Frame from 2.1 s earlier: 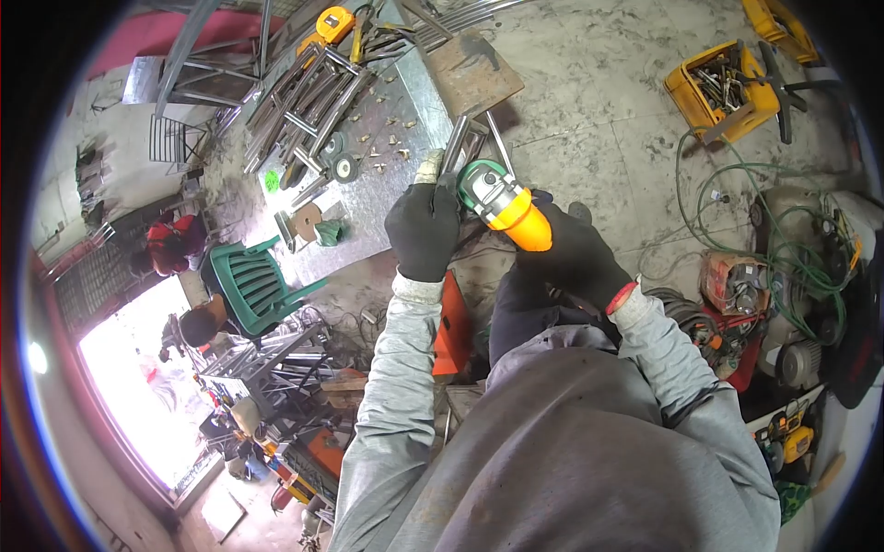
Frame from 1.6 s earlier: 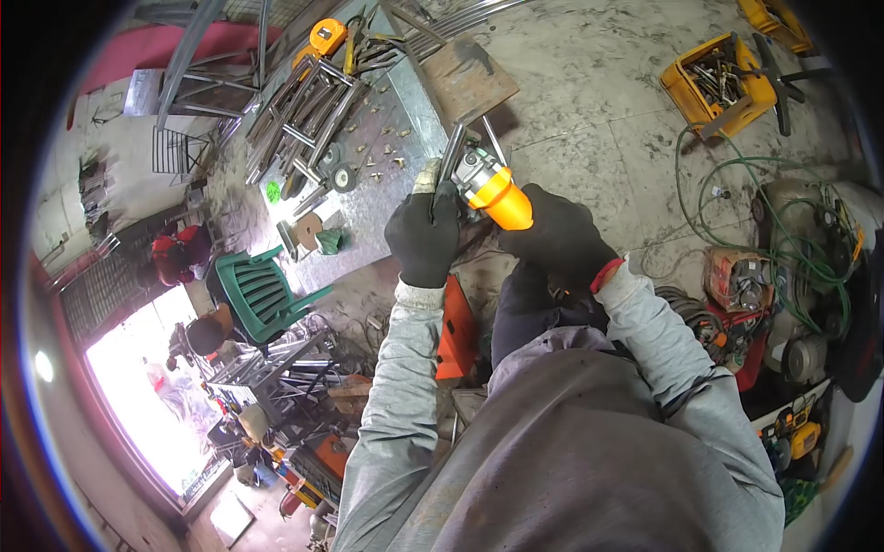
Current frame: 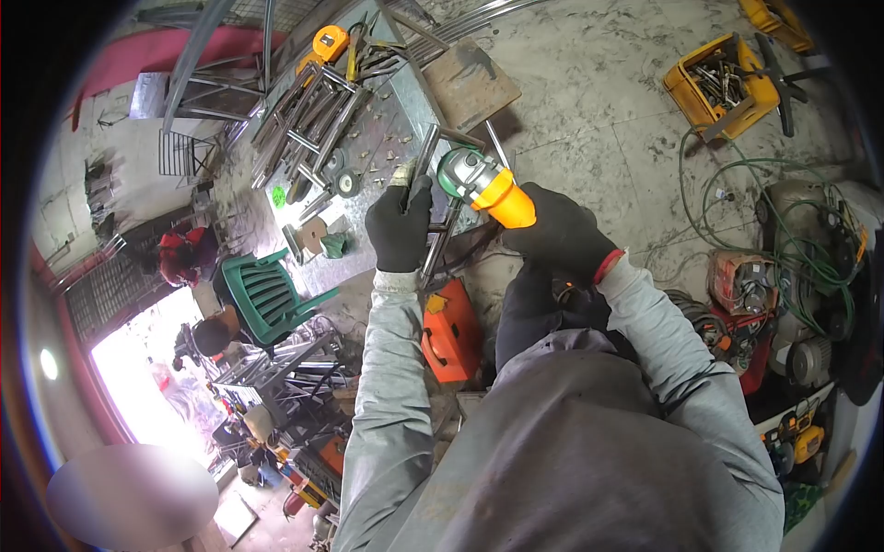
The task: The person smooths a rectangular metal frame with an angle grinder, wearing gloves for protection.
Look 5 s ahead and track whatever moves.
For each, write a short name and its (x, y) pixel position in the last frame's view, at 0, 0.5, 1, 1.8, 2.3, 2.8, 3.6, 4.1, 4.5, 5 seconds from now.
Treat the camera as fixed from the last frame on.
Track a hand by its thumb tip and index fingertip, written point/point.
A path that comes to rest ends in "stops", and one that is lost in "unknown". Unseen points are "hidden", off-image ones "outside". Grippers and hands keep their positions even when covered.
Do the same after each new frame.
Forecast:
orange angle grinder with green disc: (497, 193) (500, 204) (509, 194) (535, 188) (520, 199) (512, 197) (509, 192) (507, 224) (507, 222) (550, 206)
left hand: (424, 184)/(416, 187) (420, 172)/(409, 186) (425, 167)/(405, 173) (429, 170)/(412, 162) (425, 169)/(408, 160) (424, 172)/(404, 166) (424, 170)/(408, 168) (424, 170)/(410, 170) (424, 170)/(408, 166) (427, 159)/(410, 147)
right hand: (508, 241)/(517, 215) (514, 245)/(518, 215) (527, 239)/(532, 208) (554, 240)/(544, 210) (534, 245)/(542, 212) (521, 245)/(525, 210) (517, 239)/(517, 205) (516, 257)/(516, 223) (520, 256)/(514, 216) (551, 249)/(546, 215)

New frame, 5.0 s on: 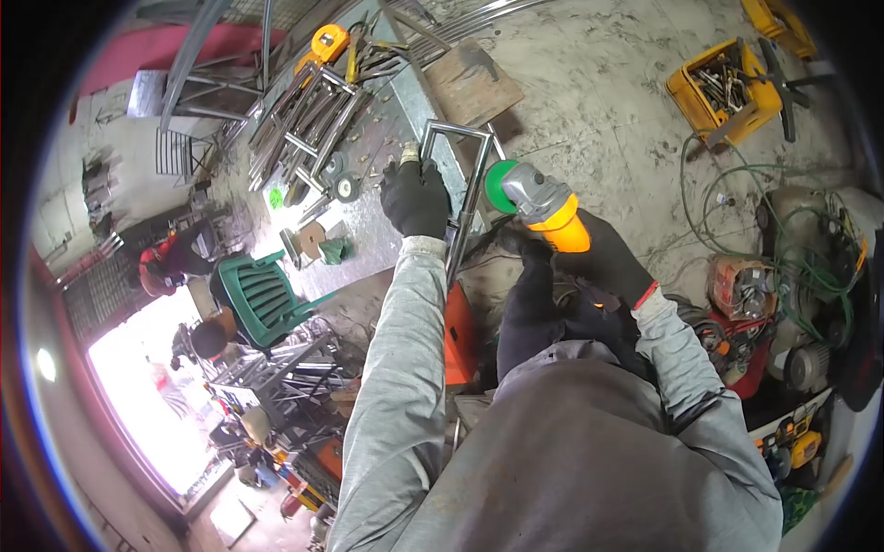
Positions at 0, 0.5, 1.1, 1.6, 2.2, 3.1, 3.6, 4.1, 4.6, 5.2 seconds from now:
orange angle grinder with green disc: (555, 217) (535, 184) (528, 216) (568, 192) (536, 187) (539, 180) (541, 174) (543, 163) (536, 176) (527, 209)
rectangular steel tube frame: (454, 186) (454, 181) (452, 182) (447, 167) stops
left hand: (429, 165)/(411, 152) (433, 163)/(421, 163) (431, 165)/(423, 173) (426, 153)/(413, 148) (425, 153)/(412, 146) (426, 150)/(417, 154) (429, 150)/(416, 148) (427, 150)/(418, 153) (426, 154)/(412, 147) (426, 148)/(416, 153)
right hand: (556, 260)/(552, 225) (534, 230)/(537, 201) (526, 245)/(528, 211) (563, 228)/(564, 202) (539, 212)/(525, 195) (542, 199)/(528, 190) (547, 194)/(532, 186) (542, 188)/(533, 176) (540, 224)/(536, 192) (538, 249)/(539, 213)

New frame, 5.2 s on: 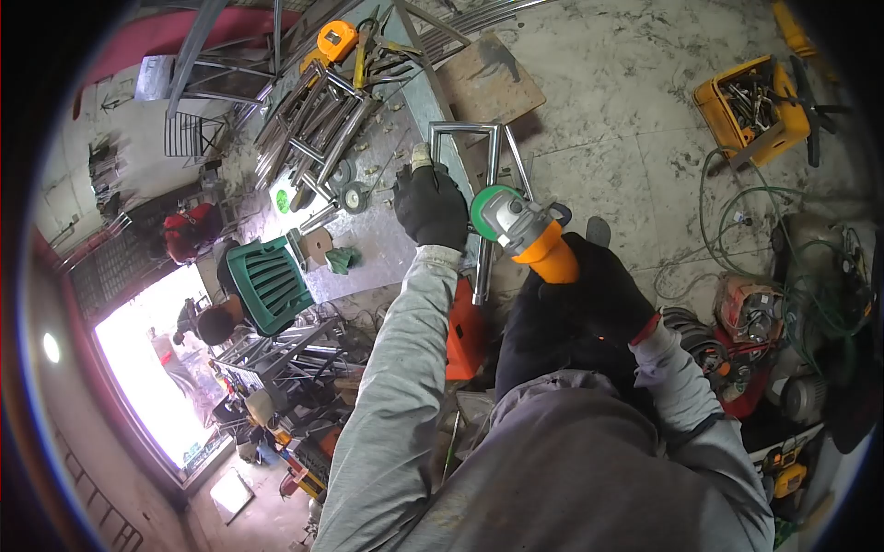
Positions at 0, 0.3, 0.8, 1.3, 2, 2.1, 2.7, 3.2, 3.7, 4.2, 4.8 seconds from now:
orange angle grinder with green disc: (540, 247) (543, 188) (531, 219) (534, 239) (532, 188) (532, 222) (530, 215) (544, 190) (558, 190) (553, 203) (548, 217)
right hand: (547, 290)/(552, 251) (548, 241)/(554, 203) (542, 262)/(551, 227) (544, 281)/(546, 242) (539, 241)/(552, 209) (539, 264)/(553, 233) (534, 255)/(546, 223) (538, 241)/(540, 212) (558, 220)/(544, 205) (552, 241)/(543, 217) (549, 257)/(553, 225)

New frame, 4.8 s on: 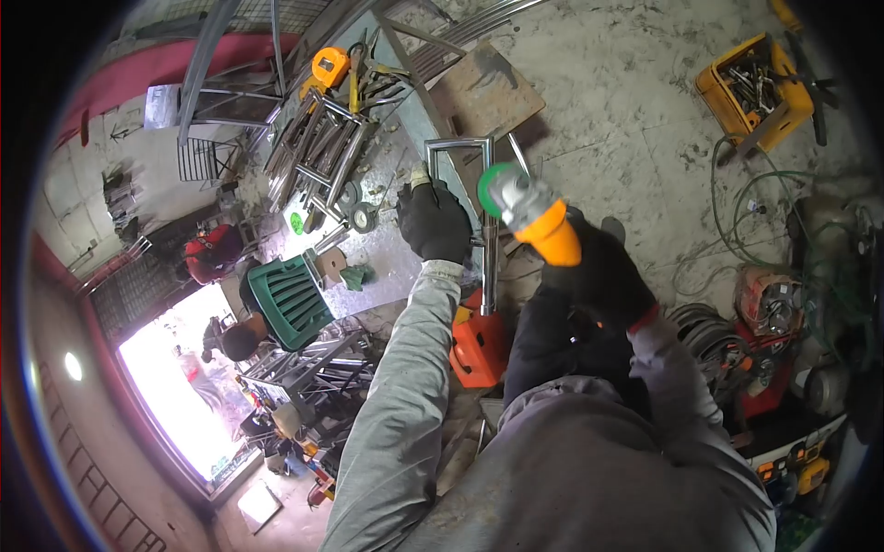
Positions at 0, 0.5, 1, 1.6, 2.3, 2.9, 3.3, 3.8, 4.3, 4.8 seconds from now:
orange angle grinder with green disc: (543, 226) (518, 241) (521, 231) (532, 204) (542, 206) (552, 227) (553, 216) (545, 227) (540, 193) (614, 241)
right hand: (547, 267)/(549, 234) (537, 271)/(552, 238) (536, 271)/(553, 239) (536, 257)/(547, 223) (543, 256)/(544, 228) (550, 253)/(538, 242) (560, 237)/(545, 236) (543, 261)/(541, 236) (543, 251)/(543, 219) (597, 280)/(604, 258)

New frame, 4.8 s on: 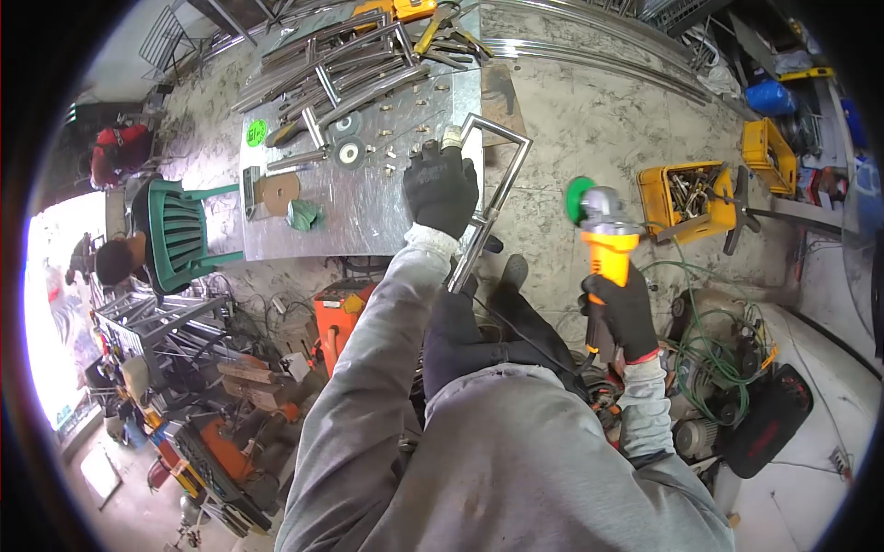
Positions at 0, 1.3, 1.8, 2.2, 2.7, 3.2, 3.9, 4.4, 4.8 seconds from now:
orange angle grinder with green disc: (609, 255) (667, 291) (664, 302) (666, 296) (667, 302) (669, 297) (671, 315) stops
rectangular steel tube frame: (486, 179) (454, 187) (435, 208) (425, 216) (428, 225) (420, 212) (420, 209) (437, 194) (460, 183)
left hand: (464, 167)/(450, 156) (428, 177)/(435, 142) (402, 202)/(422, 168) (387, 216)/(401, 180) (392, 233)/(397, 202) (381, 220)/(374, 192) (379, 215)/(372, 191) (395, 190)/(393, 163) (422, 169)/(423, 145)
right hand: (590, 280)/(592, 267) (663, 293)/(651, 286) (667, 295)/(653, 302) (661, 297)/(651, 294) (663, 304)/(655, 295) (659, 301)/(647, 298) (659, 313)/(646, 318) (662, 313)/(648, 323) (670, 318)/(655, 319)

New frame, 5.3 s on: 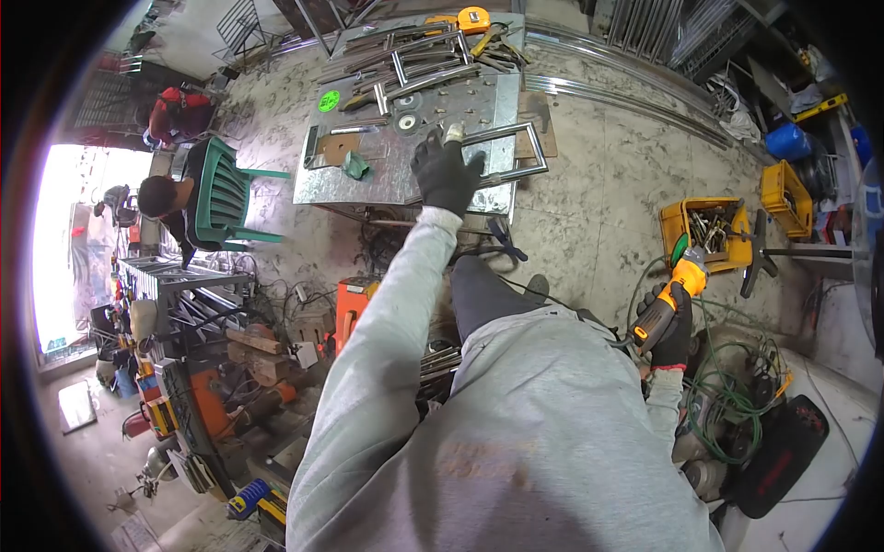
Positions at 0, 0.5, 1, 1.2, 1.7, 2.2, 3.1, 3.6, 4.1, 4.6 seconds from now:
orange angle grinder with green disc: (681, 286) (675, 283) (675, 284) (674, 282) (638, 237) (640, 251) (623, 227) (609, 215) (603, 220) (613, 228)
rectangular steel tube frame: (496, 157) (496, 157) (494, 154) (496, 162) (493, 167) (479, 160) (483, 154) (460, 146) (480, 164) (468, 150)
left hand: (485, 162)/(460, 131) (504, 188)/(460, 162) (489, 190)/(479, 174) (483, 201)/(477, 183) (470, 220)/(453, 191) (429, 203)/(425, 195) (426, 191)/(423, 188) (412, 176)/(413, 154) (417, 178)/(432, 152) (427, 166)/(425, 151)
right hand: (677, 287)/(665, 287) (670, 282)/(657, 285) (670, 286)/(659, 287) (669, 283)/(659, 284) (626, 251)/(624, 243) (626, 262)/(624, 257) (609, 243)/(609, 236) (589, 229)/(592, 218) (583, 234)/(587, 224) (594, 243)/(597, 231)

